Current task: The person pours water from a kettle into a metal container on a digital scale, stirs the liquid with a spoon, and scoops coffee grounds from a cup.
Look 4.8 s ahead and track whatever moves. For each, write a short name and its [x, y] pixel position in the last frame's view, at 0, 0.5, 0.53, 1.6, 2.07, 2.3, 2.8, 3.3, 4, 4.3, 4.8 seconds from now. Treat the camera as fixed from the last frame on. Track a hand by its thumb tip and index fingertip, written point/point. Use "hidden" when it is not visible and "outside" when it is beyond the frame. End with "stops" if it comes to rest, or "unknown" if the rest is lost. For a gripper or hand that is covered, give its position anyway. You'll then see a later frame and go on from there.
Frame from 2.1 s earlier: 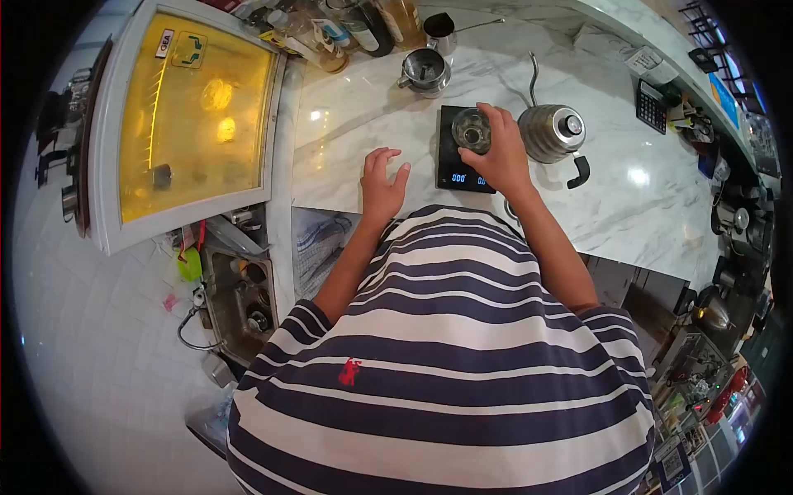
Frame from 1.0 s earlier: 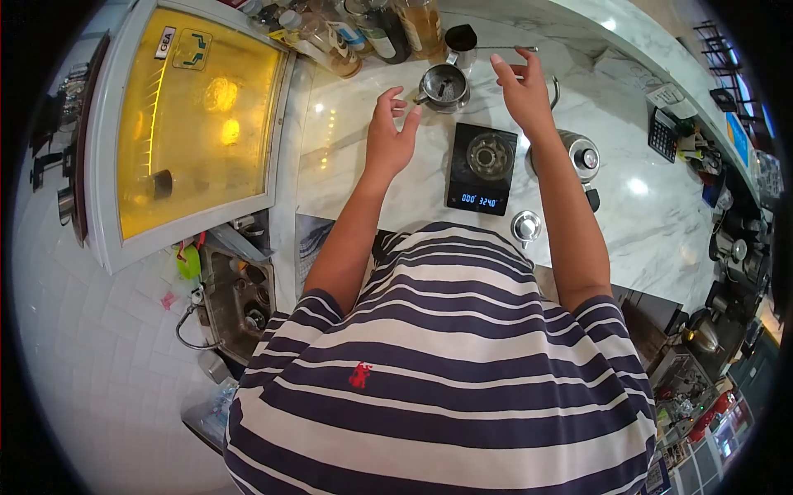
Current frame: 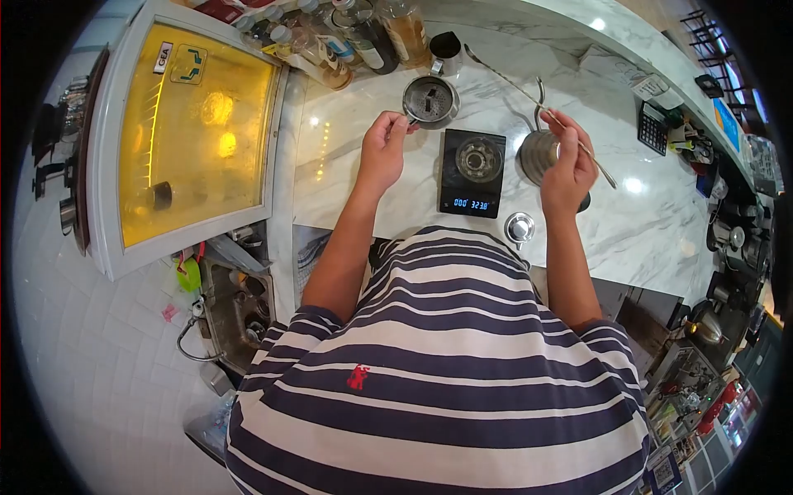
metal coffee filter with handle: [430, 101] [479, 158] [479, 159] [487, 165] stops
long metal bar spoon: [540, 108] [569, 171] [569, 172] [566, 177] [572, 166] [566, 155] [557, 149] [541, 205] [551, 240] [549, 245] [548, 227]
paper cup of coffee grounds: hidden [435, 105] [435, 105] [435, 105] [433, 103] [434, 102] [432, 114] [426, 166] [440, 191] [441, 190] [442, 184]
left hand: [403, 119]/[410, 123] [452, 165]/[454, 170] [453, 165]/[455, 169] [415, 151]/[401, 140] [442, 127]/[405, 92] [451, 124]/[410, 88] [450, 128]/[414, 98] [456, 172]/[406, 124] [463, 191]/[421, 139] stops
right hand: [571, 130]/[555, 113] [600, 196]/[586, 177] [600, 197]/[585, 177] [605, 200]/[587, 186] [619, 189]/[600, 175] [619, 176]/[599, 168] [609, 168]/[591, 161] [601, 235]/[584, 211] [599, 266]/[584, 244] [586, 264]/[571, 245] [589, 239]/[574, 223]

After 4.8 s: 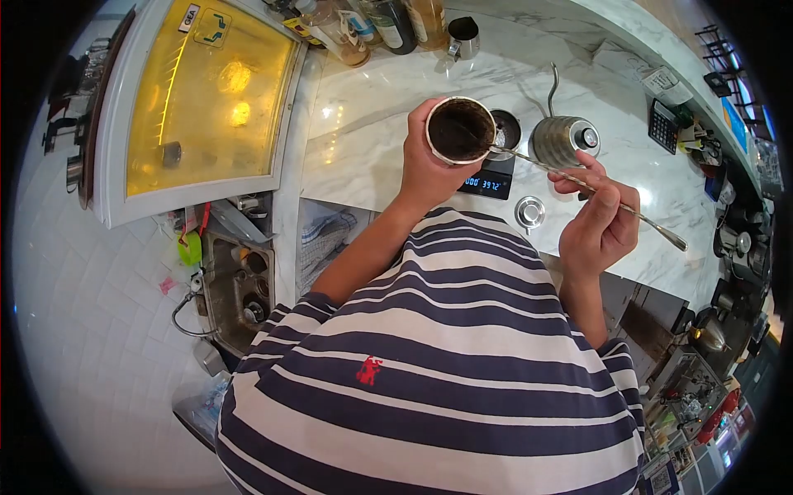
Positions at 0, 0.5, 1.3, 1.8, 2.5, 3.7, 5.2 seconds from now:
long metal bar spoon: [566, 176] [564, 162] [573, 158] [587, 160] [579, 156] [586, 179] [608, 161]
paper cup of coffee grounds: [460, 130] [462, 134] [457, 134] [447, 136] [434, 140] [474, 137] [444, 139]
right hand: [607, 189]/[591, 177] [617, 171]/[592, 163] [644, 177]/[620, 169] [639, 177]/[620, 171] [620, 173]/[604, 166] [644, 205]/[618, 189] [668, 186]/[649, 178]

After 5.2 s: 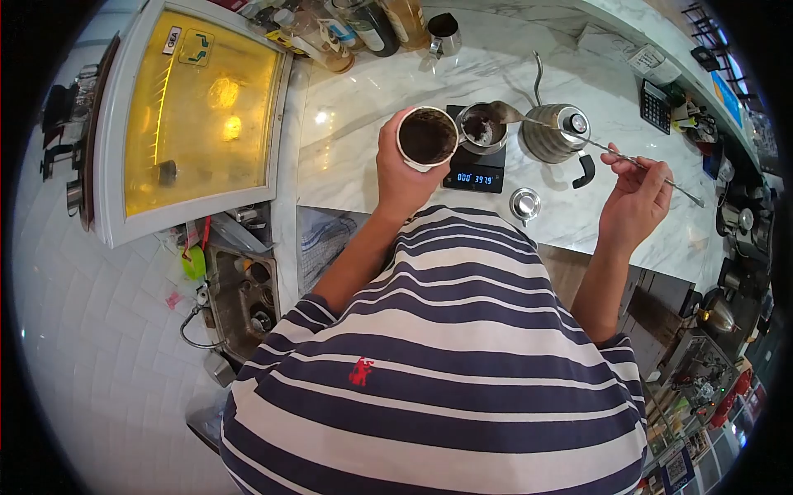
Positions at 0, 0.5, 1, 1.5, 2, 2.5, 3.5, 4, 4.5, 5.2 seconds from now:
long metal bar spoon: [595, 145] [592, 140] [580, 166] [574, 174] [561, 156] [590, 144] [556, 74] [460, 19] [436, 7] [437, 9]
paper cup of coffee grounds: [426, 137] [426, 137] [452, 141] [456, 146] [460, 145] [420, 140] [436, 102] [434, 77] [419, 72] [419, 73]
left hand: [444, 155]/[410, 110] [446, 157]/[411, 111] [472, 168]/[442, 109] [477, 170]/[447, 111] [471, 167]/[450, 111] [442, 161]/[409, 113] [452, 128]/[430, 74] [448, 95]/[425, 62] [434, 88]/[404, 63] [383, 159]/[366, 143]
right hand: [660, 165]/[639, 159] [653, 163]/[629, 150] [653, 187]/[619, 171] [626, 186]/[596, 174] [628, 156]/[598, 157] [647, 156]/[626, 150] [629, 65]/[604, 66] [455, 7]/[461, 15] [426, 9]/[437, 18] [552, 59]/[551, 61]

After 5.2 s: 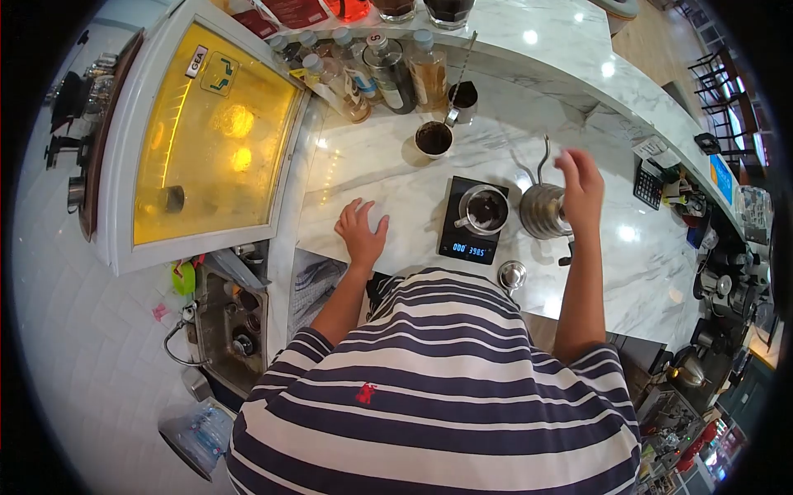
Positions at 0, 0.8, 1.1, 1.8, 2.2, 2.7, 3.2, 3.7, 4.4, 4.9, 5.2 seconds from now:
steel gooseneck kettle: [545, 210] [556, 238] [568, 281] [523, 346] [512, 347] [510, 349] [513, 369] [517, 366] [512, 372] [510, 382] [507, 374]
right hand: [562, 155]/[561, 153] [579, 255]/[570, 270] [594, 304]/[586, 318] [551, 358]/[571, 361] [538, 355]/[558, 358] [538, 356]/[564, 359] [543, 374]/[569, 379] [548, 371]/[576, 376] [542, 377]/[571, 383] stops

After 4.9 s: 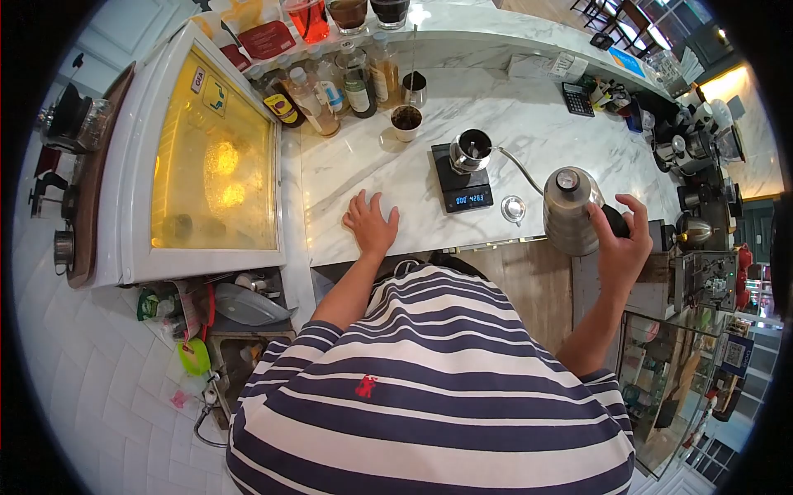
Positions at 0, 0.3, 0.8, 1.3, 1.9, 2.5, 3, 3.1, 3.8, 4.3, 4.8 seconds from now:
right hand: [594, 205]/[615, 197] [591, 196]/[611, 190] [594, 201]/[614, 195] [595, 193]/[616, 187] [592, 191]/[612, 186] [590, 197]/[612, 189] [591, 194]/[612, 188] [589, 197]/[610, 190] [586, 199]/[607, 190] [586, 189]/[609, 180] [582, 194]/[604, 184]

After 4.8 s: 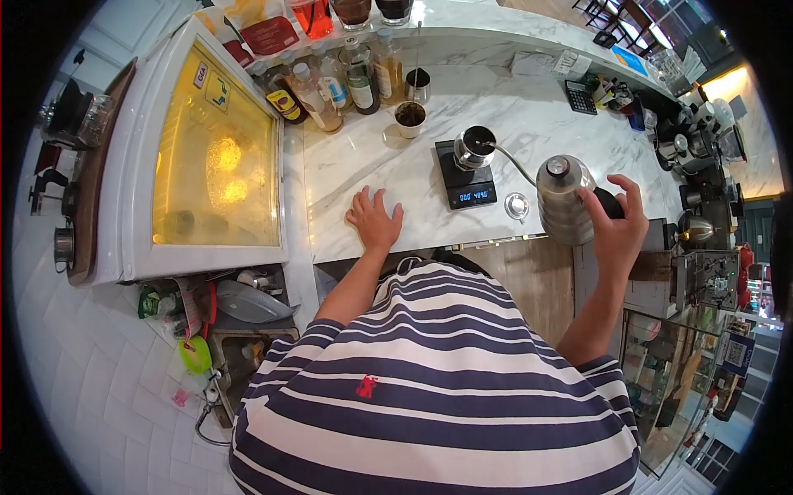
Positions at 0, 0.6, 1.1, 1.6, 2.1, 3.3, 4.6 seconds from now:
steel gooseneck kettle: [566, 199] [568, 204] [570, 199] [562, 190] [557, 194] [573, 143] [575, 129]
right hand: [587, 190]/[609, 180] [587, 193]/[612, 181] [586, 187]/[612, 174] [580, 176]/[607, 162] [576, 180]/[601, 166] [587, 130]/[596, 111] [589, 121]/[596, 102]

